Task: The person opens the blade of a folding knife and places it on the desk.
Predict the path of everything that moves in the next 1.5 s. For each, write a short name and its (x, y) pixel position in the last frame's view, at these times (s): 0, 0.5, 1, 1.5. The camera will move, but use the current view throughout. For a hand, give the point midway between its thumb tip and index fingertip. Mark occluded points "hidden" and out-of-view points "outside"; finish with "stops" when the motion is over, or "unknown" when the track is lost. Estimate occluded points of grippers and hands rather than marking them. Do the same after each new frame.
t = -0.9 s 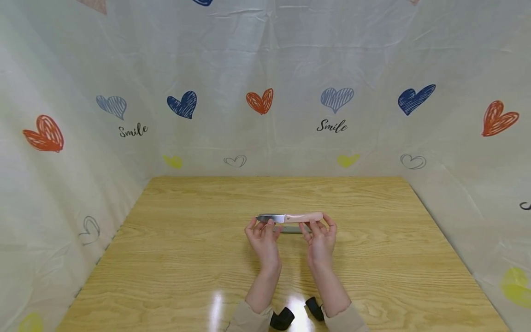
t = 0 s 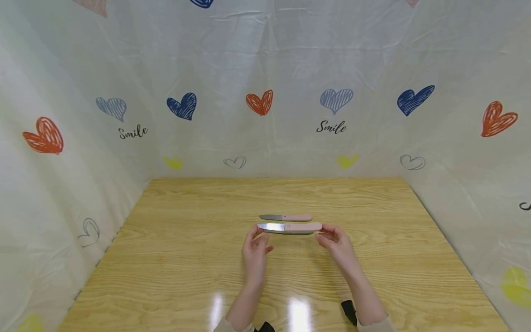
pink-handled folding knife: (290, 227) (289, 237) (289, 242) (289, 247)
left hand: (259, 232) (256, 242) (257, 246) (259, 251)
right hand: (317, 233) (317, 244) (316, 250) (313, 255)

